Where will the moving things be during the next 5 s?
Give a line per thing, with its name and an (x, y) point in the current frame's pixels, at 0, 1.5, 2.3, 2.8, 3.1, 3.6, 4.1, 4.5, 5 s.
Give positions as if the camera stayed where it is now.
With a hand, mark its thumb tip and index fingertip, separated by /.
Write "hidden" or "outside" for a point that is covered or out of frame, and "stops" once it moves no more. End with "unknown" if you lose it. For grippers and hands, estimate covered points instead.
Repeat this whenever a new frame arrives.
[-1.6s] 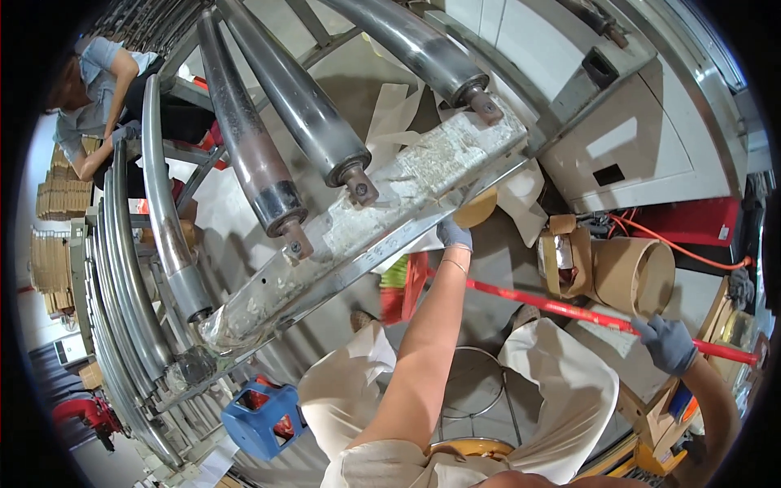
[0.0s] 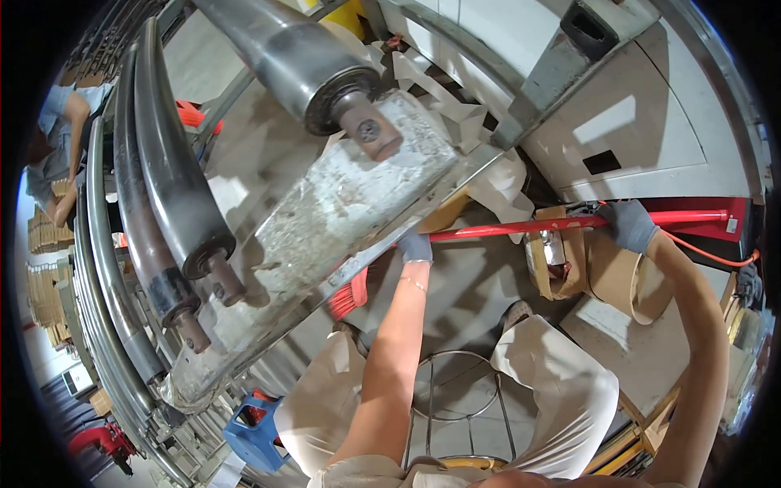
round cardboard disc: (439, 212) (484, 319) (485, 331) (482, 341) (495, 385) outside hidden outside outside
red-handled broom: (519, 227) (526, 211) (534, 229) (531, 234) (521, 225) stops
left hand: (426, 215)/(425, 207) (459, 335)/(463, 328) (460, 343)/(465, 335) (454, 355)/(459, 347) (453, 392)/(462, 375) (444, 413)/(443, 410) (465, 426)/(460, 416) (470, 422)/(465, 410) (473, 420)/(466, 407)
right hand: (614, 234)/(616, 221) (593, 222)/(597, 211) (581, 239)/(584, 236) (581, 254)/(585, 229) (518, 375)/(533, 346) outside unknown

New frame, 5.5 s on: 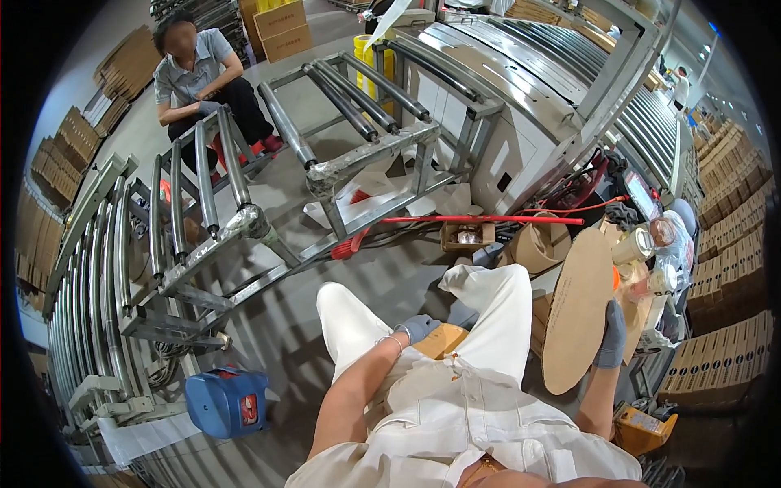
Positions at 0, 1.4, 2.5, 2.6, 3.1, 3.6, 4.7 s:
round cardboard disc: (577, 310) (666, 339) (540, 264) (631, 296) (538, 308) (539, 285) (516, 293)
left hand: (439, 324)/(432, 327) (447, 246)/(445, 241) (663, 387)/(690, 379) (671, 392)/(693, 384) (676, 361)/(673, 364) (703, 301)/(660, 326) (655, 161)/(625, 187)
right hand: (611, 304)/(598, 293) (645, 313)/(634, 321) (581, 276)/(580, 275) (601, 280)/(599, 277) (562, 302)/(551, 293) (580, 279)/(570, 269) (553, 285)/(551, 281)

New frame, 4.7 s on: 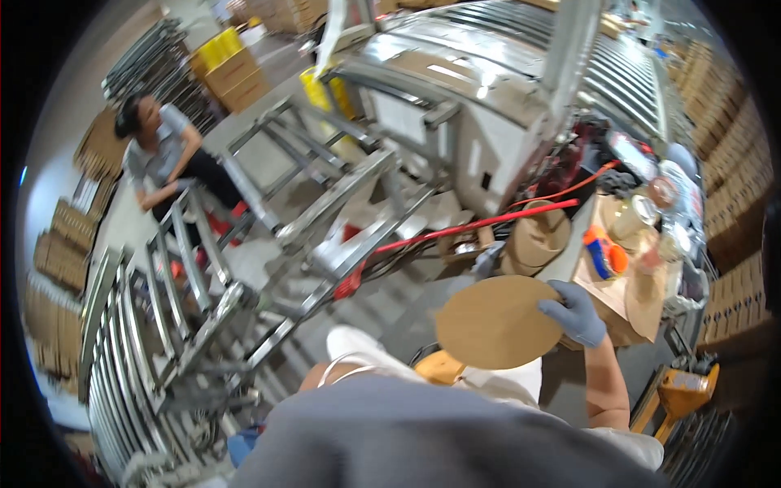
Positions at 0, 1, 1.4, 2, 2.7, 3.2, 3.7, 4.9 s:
round cardboard disc: (500, 322) (516, 310) (498, 308) (592, 337) (507, 314) (540, 315) (517, 332) (522, 313)
left hand: (582, 280)/(535, 305) (531, 450)/(570, 437) outside outside (653, 470)/(677, 418) (606, 457)/(660, 402) (570, 472)/(634, 449) (410, 334)/(409, 328)
right hand: (539, 306)/(538, 299) (543, 307)/(552, 302) (548, 295)/(543, 286) (564, 274)/(547, 284) (555, 307)/(561, 309) (564, 313)/(570, 311) (564, 310)/(563, 316) (563, 309)/(559, 311)

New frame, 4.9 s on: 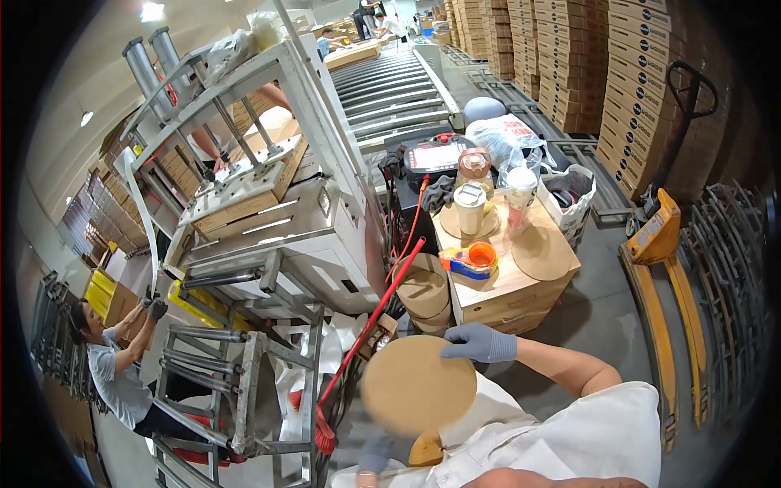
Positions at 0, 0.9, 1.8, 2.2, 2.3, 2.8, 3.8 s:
round cardboard disc: (419, 384) (407, 381) (398, 400) (500, 331) (395, 408) (407, 317) (424, 277)
left hand: (387, 442)/(384, 437) (414, 443)/(416, 441) (410, 445)/(410, 438) (418, 444)/(414, 435) (406, 453)/(403, 445) (413, 445)/(414, 442) (415, 448)/(419, 448)
right hand: (449, 354)/(451, 354) (452, 352)/(454, 356) (425, 375)/(427, 375) (458, 340)/(451, 348) (426, 359)/(426, 363) (430, 326)/(431, 330) (436, 292)/(436, 292)

